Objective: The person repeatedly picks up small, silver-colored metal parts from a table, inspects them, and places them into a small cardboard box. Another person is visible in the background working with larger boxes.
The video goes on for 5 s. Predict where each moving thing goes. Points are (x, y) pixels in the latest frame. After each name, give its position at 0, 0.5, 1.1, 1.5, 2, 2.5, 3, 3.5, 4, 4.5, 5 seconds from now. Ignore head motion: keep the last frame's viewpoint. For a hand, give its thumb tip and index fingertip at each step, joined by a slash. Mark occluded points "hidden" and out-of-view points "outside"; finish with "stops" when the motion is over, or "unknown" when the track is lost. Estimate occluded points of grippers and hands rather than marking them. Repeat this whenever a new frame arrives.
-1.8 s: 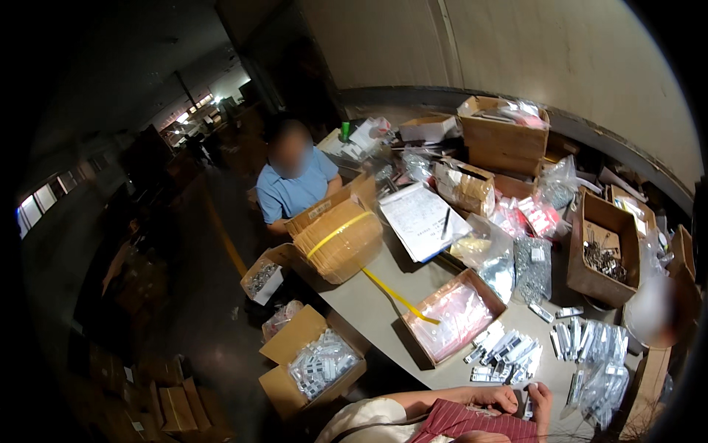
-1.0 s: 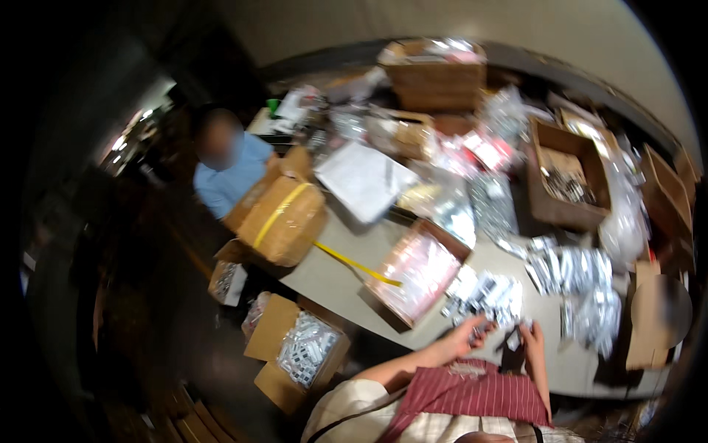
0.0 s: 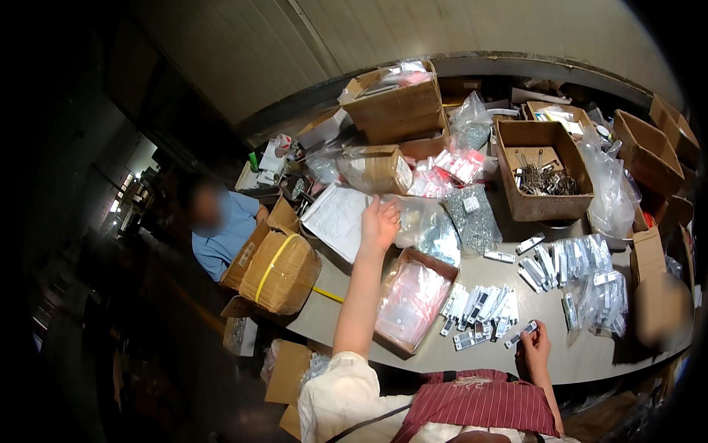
silver metal latch: (520, 334) (531, 326) (542, 317) (523, 327) (517, 334) (512, 343) (509, 339) (511, 348) (524, 340) (519, 342) (512, 346)
left hand: (377, 198)/(392, 198) (450, 300)/(451, 288) (502, 349)/(512, 335) (508, 336)/(512, 324) (514, 340)/(518, 318) (500, 322)/(506, 325) (508, 341)/(501, 335) (507, 340)/(503, 331) (499, 340)/(496, 338) (485, 340)/(485, 336) (508, 341)/(504, 333)
right hand: (524, 335)/(531, 324) (565, 324)/(578, 303) (542, 336)/(552, 311) (525, 345)/(524, 334) (518, 354)/(511, 342) (521, 334)/(508, 340) (508, 348)/(514, 335) (518, 335)/(506, 347) (533, 326)/(517, 337) (529, 329)/(514, 333) (520, 333)/(506, 339)

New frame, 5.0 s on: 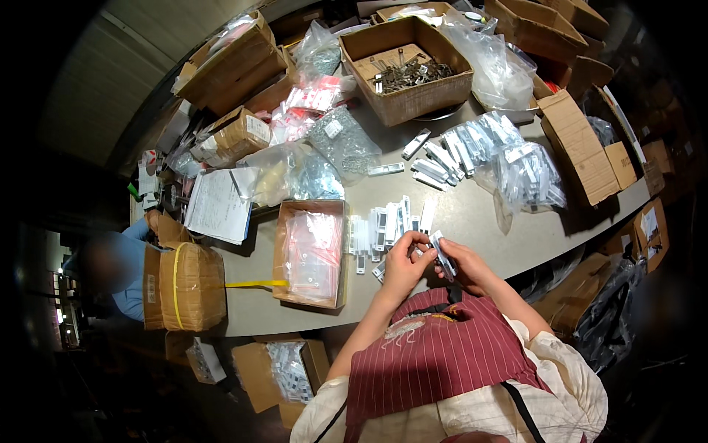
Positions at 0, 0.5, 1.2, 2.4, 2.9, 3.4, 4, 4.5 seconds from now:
silver metal latch: (442, 255) (448, 248) (455, 237) (436, 255) (436, 255) (436, 255) hidden hidden
silver metal latch: (429, 183) (429, 183) (429, 183) (429, 183) (429, 178) (424, 224) (439, 239) (449, 228)
left hand: (433, 253)/(426, 246) (438, 266)/(427, 266) (444, 255)/(450, 273) (277, 170)/(277, 174) (250, 177)/(255, 173) (401, 221)/(391, 222) (427, 240)/(412, 251) (386, 240)/(388, 261)
right hand: (443, 240)/(431, 251) (450, 234)/(440, 248) (464, 224)/(447, 229) (451, 224)/(450, 211) (436, 171)/(438, 167) (438, 218)/(423, 225) (442, 219)/(433, 247) (457, 208)/(439, 234)

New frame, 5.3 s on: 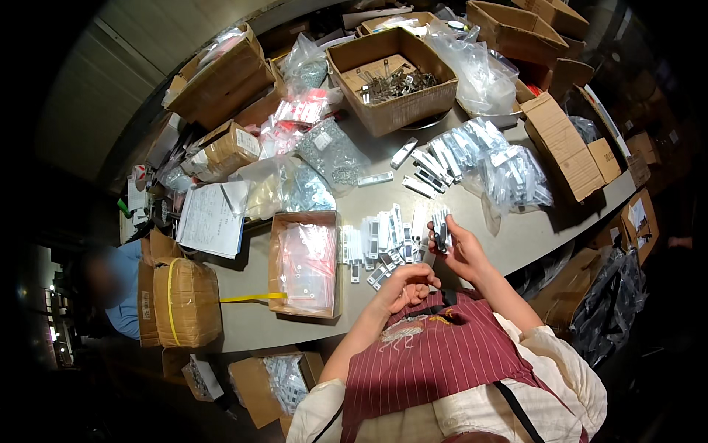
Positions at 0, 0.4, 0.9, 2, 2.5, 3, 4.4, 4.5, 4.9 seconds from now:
silver metal latch: (440, 230) (424, 241) (426, 249) (416, 256) (421, 253) (422, 259) (411, 258) (411, 259) (405, 259)
left hand: (428, 269)/(429, 278) (425, 254)/(431, 273) (421, 265)/(417, 279) (412, 253)/(408, 264) (411, 258)/(414, 266) (437, 276)/(424, 275) (421, 277)/(409, 270) (420, 277)/(409, 270) (417, 268)/(420, 281)
right hand: (450, 216)/(432, 225) (432, 230)/(421, 238) (426, 237)/(412, 240) (421, 242)/(411, 243) (423, 239)/(422, 239) (416, 252)/(420, 254) (418, 252)/(415, 259) (415, 253)/(413, 262) (412, 256)/(413, 261)

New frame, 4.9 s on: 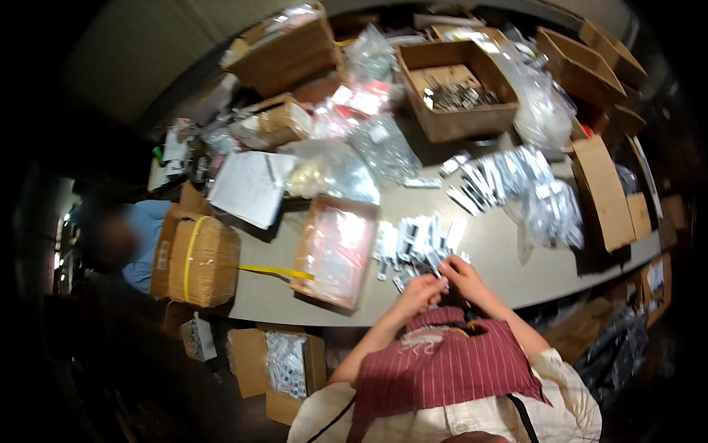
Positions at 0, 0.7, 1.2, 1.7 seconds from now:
silver metal latch: (436, 267) (438, 257) (473, 239) (460, 259)
left hand: (446, 279)/(444, 292) (403, 275)/(407, 283) (308, 201)/(317, 214) (283, 147)/(300, 146)
right hand: (443, 266)/(442, 271) (442, 254)/(444, 261) (470, 242)/(476, 242) (459, 263)/(464, 264)

